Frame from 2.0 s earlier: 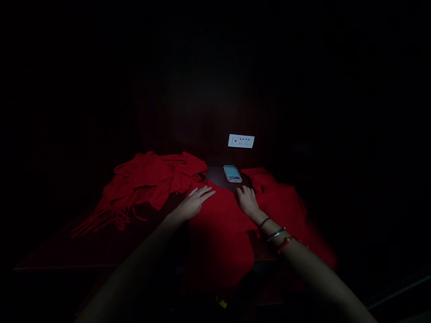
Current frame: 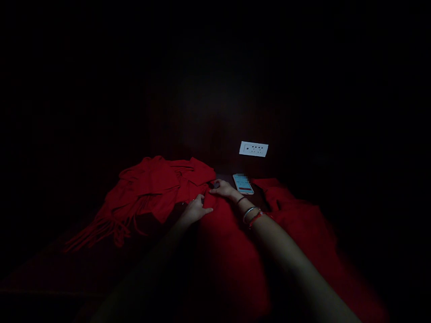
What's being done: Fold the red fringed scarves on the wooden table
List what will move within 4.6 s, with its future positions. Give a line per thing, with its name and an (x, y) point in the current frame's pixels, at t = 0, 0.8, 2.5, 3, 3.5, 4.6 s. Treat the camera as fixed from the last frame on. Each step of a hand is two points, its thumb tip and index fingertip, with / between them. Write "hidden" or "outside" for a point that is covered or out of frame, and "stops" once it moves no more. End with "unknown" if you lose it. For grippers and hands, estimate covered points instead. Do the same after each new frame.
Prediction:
left hand: (211, 210)/(205, 200) (213, 216)/(205, 215) (209, 191)/(209, 189) (208, 194)/(203, 186) (203, 199)/(208, 191) (222, 221)/(218, 207)
right hand: (212, 192)/(214, 185) (224, 179)/(222, 175) (225, 186)/(223, 186) (217, 194)/(217, 193) (220, 191)/(220, 193) (216, 182)/(213, 180)

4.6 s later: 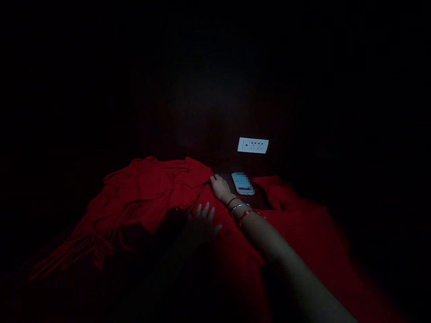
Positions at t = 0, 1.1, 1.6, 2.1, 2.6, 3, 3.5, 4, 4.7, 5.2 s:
red fringed scarf: (228, 230) (226, 240) (225, 248) (223, 244) (223, 233) (224, 232) stops
left hand: (221, 227)/(216, 211) (210, 218)/(204, 205) (193, 209)/(200, 204) (201, 206)/(202, 194) (194, 209)/(203, 202) (204, 208)/(205, 198) (204, 197)/(201, 191) (201, 197)/(207, 197) (208, 186)/(206, 185) (212, 188)/(205, 177)
right hand: (213, 184)/(210, 182) (224, 212)/(225, 199) (237, 262)/(228, 239) unknown

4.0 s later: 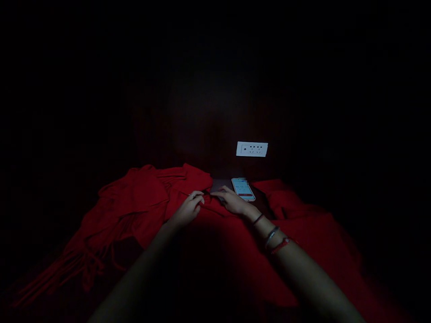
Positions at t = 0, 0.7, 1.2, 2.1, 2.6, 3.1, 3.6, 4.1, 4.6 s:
red fringed scarf: (225, 238) (225, 239) (223, 238) (226, 241) (224, 241) (226, 241) (224, 247) stops
left hand: (198, 205)/(204, 205) (205, 193)/(203, 192) (209, 195)/(202, 183) (213, 242)/(215, 222) (219, 224)/(218, 210) (216, 228)/(216, 211) (208, 217)/(211, 214) (202, 226)/(205, 223) (206, 227)/(210, 225)
right hand: (223, 200)/(211, 195) (225, 192)/(219, 185) (225, 187)/(226, 181) (222, 187)/(215, 179) (221, 198)/(218, 188) (227, 207)/(231, 194) (243, 221)/(240, 214) (234, 233)/(228, 218) (232, 238)/(226, 224)

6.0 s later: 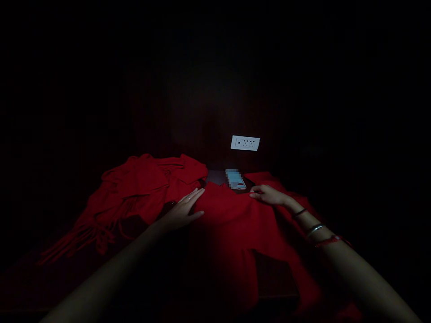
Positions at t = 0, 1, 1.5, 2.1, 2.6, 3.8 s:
left hand: (204, 214)/(205, 193) (206, 183)/(205, 185) (206, 180)/(203, 177) (210, 192)/(206, 172) (200, 189)/(207, 184) (211, 207)/(208, 198)
right hand: (249, 196)/(251, 200) (222, 181)/(220, 186) (221, 178)/(221, 174) (221, 186)/(219, 169) (222, 185)/(217, 173) (217, 195)/(216, 189)

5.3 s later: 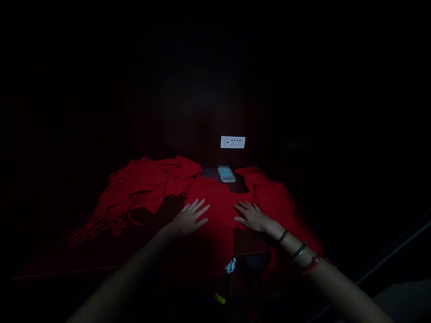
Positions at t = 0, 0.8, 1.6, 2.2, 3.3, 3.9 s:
left hand: (206, 219)/(208, 205) (212, 218)/(214, 204) (207, 227)/(213, 221) (207, 219)/(218, 219) (186, 226)/(200, 225) (192, 203)/(187, 192)
right hand: (236, 218)/(235, 205) (285, 190)/(281, 179) (250, 227)/(245, 226) (252, 210)/(247, 213) (255, 226)/(252, 230) (237, 200)/(237, 196)

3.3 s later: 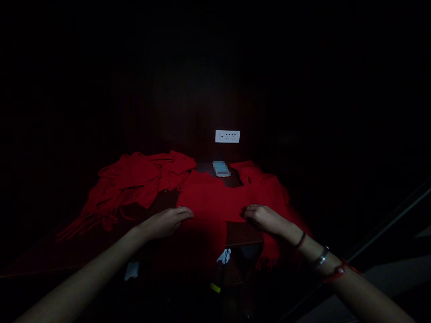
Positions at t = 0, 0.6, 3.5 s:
left hand: (180, 218)/(194, 218) (186, 196)/(181, 186) (187, 192)/(184, 182)
right hand: (249, 217)/(245, 221) (231, 193)/(231, 189) (205, 180)/(213, 168)

